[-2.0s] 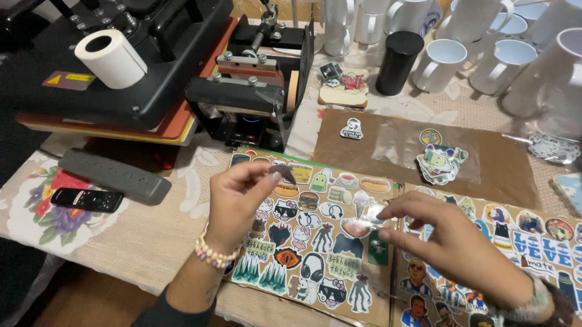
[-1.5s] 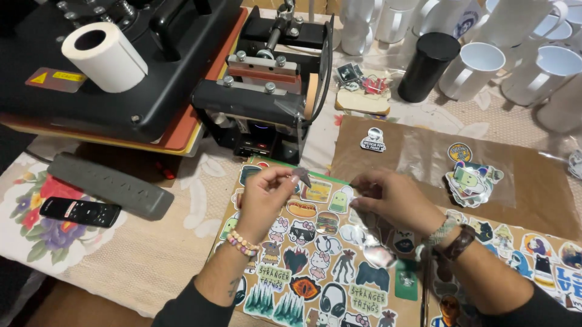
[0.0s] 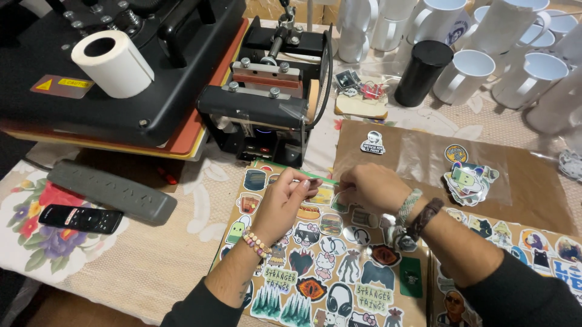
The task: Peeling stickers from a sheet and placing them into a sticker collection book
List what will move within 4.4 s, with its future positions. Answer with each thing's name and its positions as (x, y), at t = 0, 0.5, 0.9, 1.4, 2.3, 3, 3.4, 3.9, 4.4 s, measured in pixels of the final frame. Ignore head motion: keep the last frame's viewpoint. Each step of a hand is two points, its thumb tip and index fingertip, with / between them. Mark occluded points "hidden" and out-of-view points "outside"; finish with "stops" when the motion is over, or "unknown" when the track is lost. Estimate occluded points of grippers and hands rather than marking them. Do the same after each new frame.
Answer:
left hand: (306, 183)/(311, 181) (306, 183)/(309, 181) (307, 184)/(310, 183) (310, 191)/(309, 181) (318, 206)/(312, 179) (313, 203)/(311, 177) stops
right hand: (340, 198)/(342, 196) (338, 197)/(341, 191) (341, 193)/(347, 176) (382, 192)/(380, 186) (366, 207)/(362, 184) (340, 204)/(348, 189) (340, 201)/(343, 194) (338, 202)/(342, 192) (335, 205)/(348, 181)

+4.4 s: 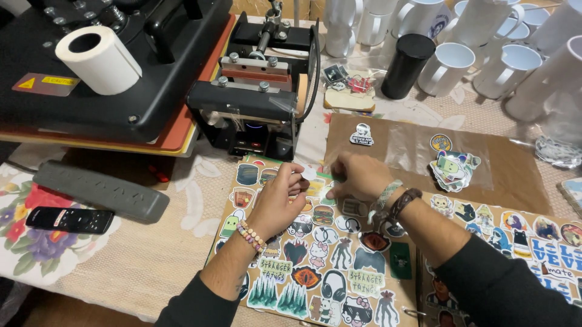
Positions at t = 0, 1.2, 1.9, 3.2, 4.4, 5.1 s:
right hand: (327, 198)/(339, 174) (366, 208)/(353, 188) (351, 216)/(353, 199) (356, 211)/(361, 203) (345, 193)/(354, 185) (363, 204)/(362, 188)

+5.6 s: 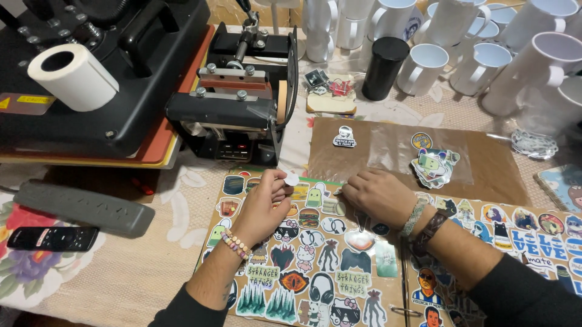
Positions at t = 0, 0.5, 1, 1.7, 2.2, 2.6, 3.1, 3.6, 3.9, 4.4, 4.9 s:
pink ice cream cone sticker: (291, 179) (290, 179) (291, 180) (290, 180) (291, 180) (290, 180) (291, 179) (292, 180) (291, 181) (319, 210) (343, 206)
left hand: (288, 201)/(285, 178) (288, 200)/(285, 177) (289, 201)/(284, 178) (288, 202)/(285, 179) (288, 203)/(285, 179) (288, 202)/(284, 179) (288, 201)/(285, 179) (288, 202)/(285, 179) (287, 200)/(285, 179) (316, 214)/(314, 211) (326, 216)/(324, 214)
right hand: (347, 194)/(355, 195) (344, 203)/(342, 200) (349, 206)/(342, 200) (379, 178)/(369, 171) (375, 210)/(372, 197) (363, 226)/(360, 201) (358, 216)/(364, 209) (362, 215)/(366, 211) (363, 216)/(371, 206) (328, 209)/(328, 200) (345, 199)/(341, 195)

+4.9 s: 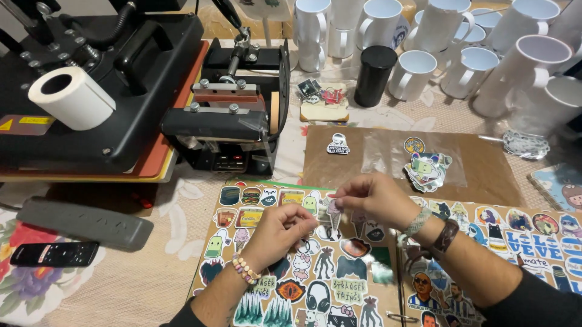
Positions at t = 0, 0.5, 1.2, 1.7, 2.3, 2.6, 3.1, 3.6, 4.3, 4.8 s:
pink ice cream cone sticker: (334, 213) (346, 221) stops
hot dog sticker: (369, 204) (369, 204) (369, 204) (369, 204) (369, 204) (359, 204) (359, 204) (359, 199) (359, 194) (351, 203)
left hand: (316, 223)/(315, 222) (316, 228)/(314, 228) (346, 268)/(346, 234) (354, 263)/(350, 219) (361, 266)/(349, 231) (369, 274)/(364, 226) stops
right hand: (335, 206)/(332, 202) (346, 215)/(348, 206) (348, 211)/(348, 207) (391, 224)/(399, 214) (374, 218)/(377, 211) (363, 212)/(368, 209) (363, 208)/(376, 211) (363, 200)/(376, 202) (362, 194)/(378, 200) (361, 217)/(362, 214)

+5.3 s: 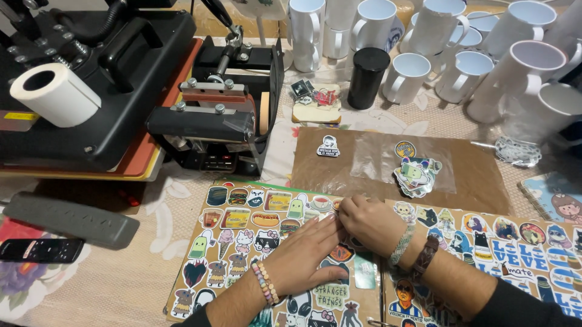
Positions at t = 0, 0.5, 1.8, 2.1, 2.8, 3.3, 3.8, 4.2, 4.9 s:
clear plastic page cover: (281, 257) (281, 257) (281, 257) (281, 257) (281, 257) (285, 255) (293, 250) (289, 248) (295, 251)
left hand: (347, 275)/(345, 233) (347, 276)/(349, 229) (171, 246)/(185, 239) (191, 241)/(190, 231) (216, 216)/(216, 204) (222, 222)/(216, 209) (220, 218)/(222, 205) (223, 219)/(221, 212) (216, 209)/(222, 201)
right hand: (346, 220)/(350, 219) (363, 219)/(346, 211) outside/(401, 302) (374, 323)/(376, 319) (382, 314)/(385, 311) (289, 270)/(295, 267) (300, 171)/(298, 165) (285, 207)/(283, 200) (247, 223)/(256, 207)

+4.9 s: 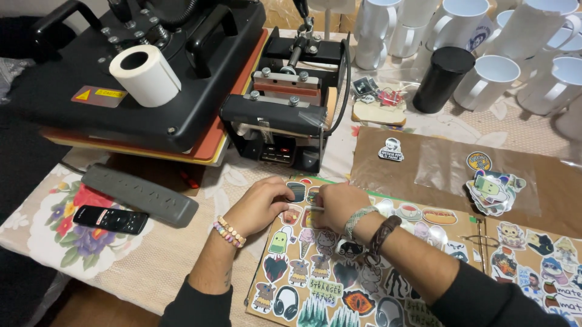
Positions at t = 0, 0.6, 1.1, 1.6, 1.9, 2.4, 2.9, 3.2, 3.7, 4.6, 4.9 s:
left hand: (287, 207)/(293, 199) (293, 215)/(288, 210) (293, 214)/(292, 212) (293, 210)/(294, 208) (290, 209)/(291, 196) (292, 211)/(291, 191) (292, 216)/(303, 197) (295, 216)/(308, 195) (295, 216)/(308, 194) (307, 209)/(313, 208) (311, 216)/(319, 209)
right hand: (315, 225)/(324, 208) (315, 224)/(320, 213) (315, 225)/(319, 212) (314, 224)/(320, 212) (315, 224)/(320, 213) (314, 224)/(320, 213) (309, 219)/(316, 212) (312, 218)/(316, 212) (307, 214)/(316, 207) (355, 218)/(358, 210) (346, 230)/(351, 219)

